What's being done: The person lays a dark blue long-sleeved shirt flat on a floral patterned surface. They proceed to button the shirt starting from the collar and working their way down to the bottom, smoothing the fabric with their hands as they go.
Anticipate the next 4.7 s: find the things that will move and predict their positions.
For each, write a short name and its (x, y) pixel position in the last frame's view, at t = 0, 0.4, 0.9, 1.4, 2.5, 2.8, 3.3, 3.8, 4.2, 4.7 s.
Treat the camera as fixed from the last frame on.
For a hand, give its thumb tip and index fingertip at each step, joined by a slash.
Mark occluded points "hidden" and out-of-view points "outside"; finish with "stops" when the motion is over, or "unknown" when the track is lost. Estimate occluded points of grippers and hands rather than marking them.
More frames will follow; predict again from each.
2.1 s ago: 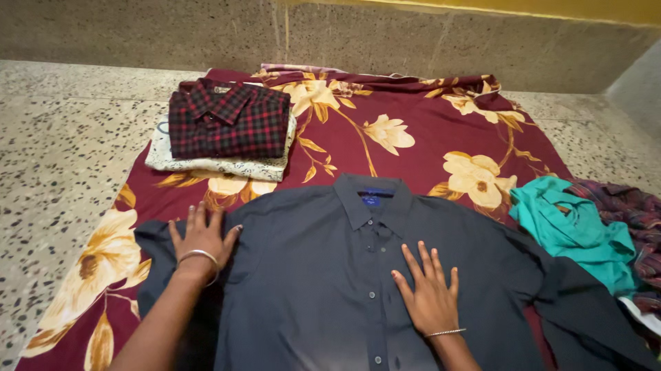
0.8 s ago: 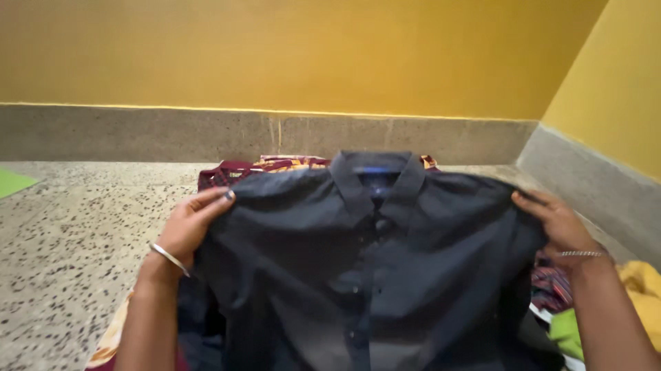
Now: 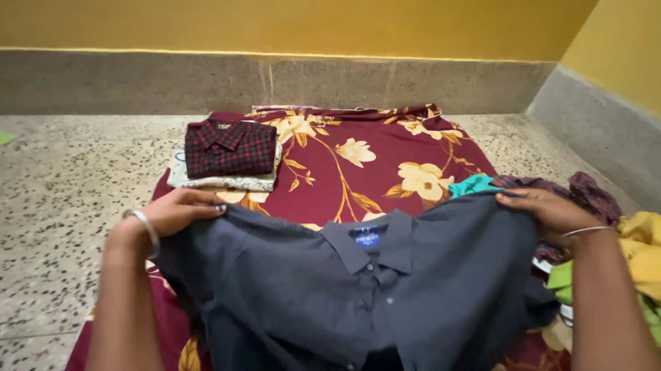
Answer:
dark blue long-sleeved shirt: (370, 325) (342, 262) (339, 261) (340, 270) (341, 259) (341, 259) (338, 254) (339, 254) (348, 262) (343, 260)
left hand: (219, 214)/(224, 207) (212, 202)/(179, 185) (160, 240)/(154, 240) (222, 254)/(190, 220) (246, 291)/(229, 295) (233, 304)/(224, 309) (282, 265)/(277, 265) (350, 315)/(343, 305) (344, 265)/(343, 277) (301, 217)/(294, 198)
right hand: (505, 203)/(492, 205) (461, 181)/(476, 169) (457, 251)/(461, 235) (518, 216)/(524, 216) (320, 261)/(326, 232) (251, 359)/(246, 313) (305, 270)/(303, 276) (334, 272)/(343, 270) (349, 244)/(357, 242) (383, 216)/(367, 190)

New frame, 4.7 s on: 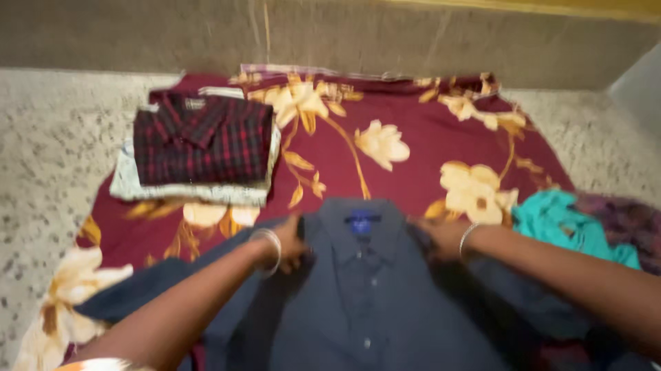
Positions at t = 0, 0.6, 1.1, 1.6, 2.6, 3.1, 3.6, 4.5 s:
dark blue long-sleeved shirt: (368, 335) (364, 330) (362, 336) (362, 296) (364, 305) stops
left hand: (309, 250)/(298, 214) (287, 233)/(274, 210) (269, 227)/(265, 221) (291, 200)/(277, 177) (393, 319)/(380, 276) (393, 319)/(380, 275) (394, 316)/(372, 283) (396, 296)/(381, 257)
right hand: (427, 259)/(404, 213) (431, 237)/(430, 217) (426, 230)/(432, 222) (425, 185)/(432, 173) (446, 267)/(465, 239) (409, 295)/(423, 258) (429, 277)/(447, 244) (422, 220)/(434, 193)

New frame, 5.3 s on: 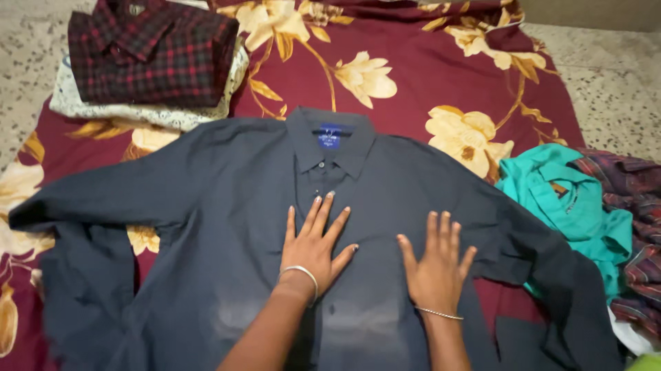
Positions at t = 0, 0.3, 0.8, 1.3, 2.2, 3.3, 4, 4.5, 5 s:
left hand: (354, 246)/(346, 205) (344, 236)/(332, 204) (321, 163)/(324, 159) (322, 164)/(324, 160) (333, 170)/(334, 167) (330, 173)/(330, 170) (331, 174)/(333, 178) (319, 183)/(335, 177) (335, 178)/(335, 174)
right hand: (403, 239)/(439, 215) (432, 225)/(464, 210) (329, 169)/(343, 160) (355, 170)/(351, 166) (343, 175)/(348, 175) (339, 182)/(341, 178) (345, 178)/(342, 180) (334, 177)/(344, 181) (345, 178)/(346, 177)

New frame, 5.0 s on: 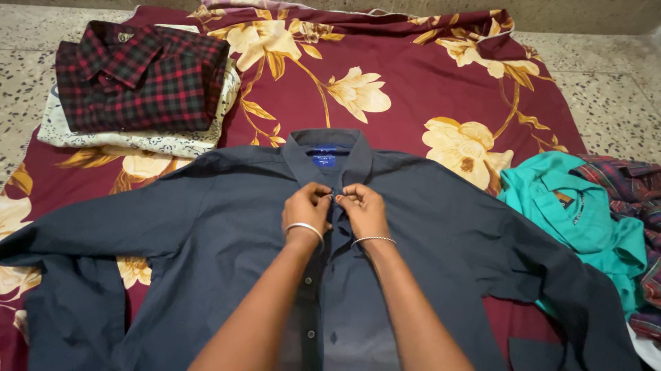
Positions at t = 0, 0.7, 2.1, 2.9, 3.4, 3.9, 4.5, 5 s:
left hand: (327, 198)/(327, 194) (328, 193)/(326, 196) (324, 191)/(323, 195) (324, 191)/(323, 197) (320, 192)/(320, 195) (322, 193)/(314, 187) (331, 197)/(318, 196) (326, 192)/(325, 196)

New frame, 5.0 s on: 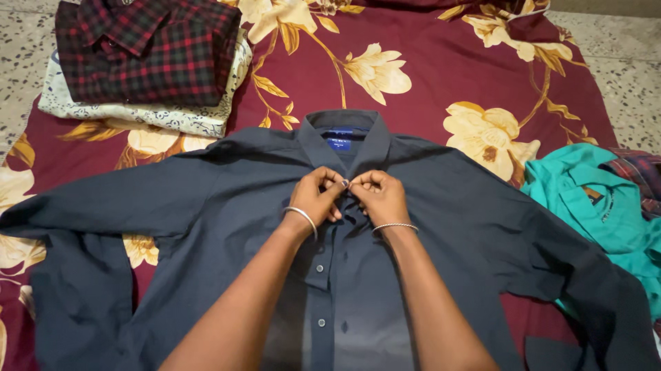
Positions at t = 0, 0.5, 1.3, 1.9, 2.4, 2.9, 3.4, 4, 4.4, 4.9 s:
dark blue long-sleeved shirt: (328, 267) (325, 269) (328, 277) (321, 332) (321, 332) (321, 332) (328, 302) (329, 297) stops
left hand: (342, 181)/(340, 185) (336, 183)/(335, 186) (331, 213)/(327, 202) (328, 345)/(296, 286) (328, 352)/(311, 304) (326, 267)/(328, 258) (331, 248)/(331, 229) stops
right hand: (352, 185)/(353, 187) (348, 188)/(351, 190) (358, 194)/(353, 177) (322, 320)/(359, 279) (357, 339)/(371, 296) (345, 272)/(362, 261) (359, 235)/(359, 224) (349, 233)/(348, 222) (344, 234)/(345, 222) (340, 235)/(339, 224)

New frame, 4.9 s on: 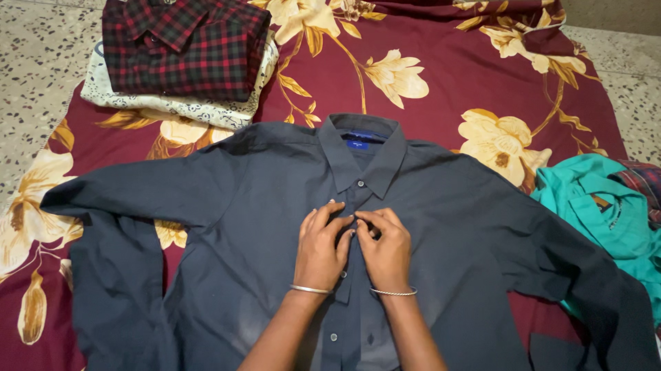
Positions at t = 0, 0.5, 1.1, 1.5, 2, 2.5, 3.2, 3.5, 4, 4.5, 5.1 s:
dark blue long-sleeved shirt: (351, 274) (350, 273) (351, 270) (356, 275) (356, 275) (355, 254) (365, 213) stops
left hand: (349, 232)/(349, 218) (349, 231)/(352, 204) (348, 227)/(349, 202) (343, 269)/(345, 239) (300, 178)/(301, 162) (285, 104)/(278, 97) (367, 279)/(361, 238) (355, 292)/(343, 249) (346, 336)/(341, 315) (341, 340)/(344, 324) (342, 241)/(348, 233)
right hand: (359, 222)/(359, 211) (356, 222)/(356, 212) (362, 218)/(355, 208) (369, 247)/(384, 209) (442, 205)/(453, 181) (469, 146)/(468, 142) (408, 242)/(425, 209) (441, 269)/(476, 246) (352, 313)/(376, 308) (370, 321)/(380, 317) (370, 247)/(375, 246)

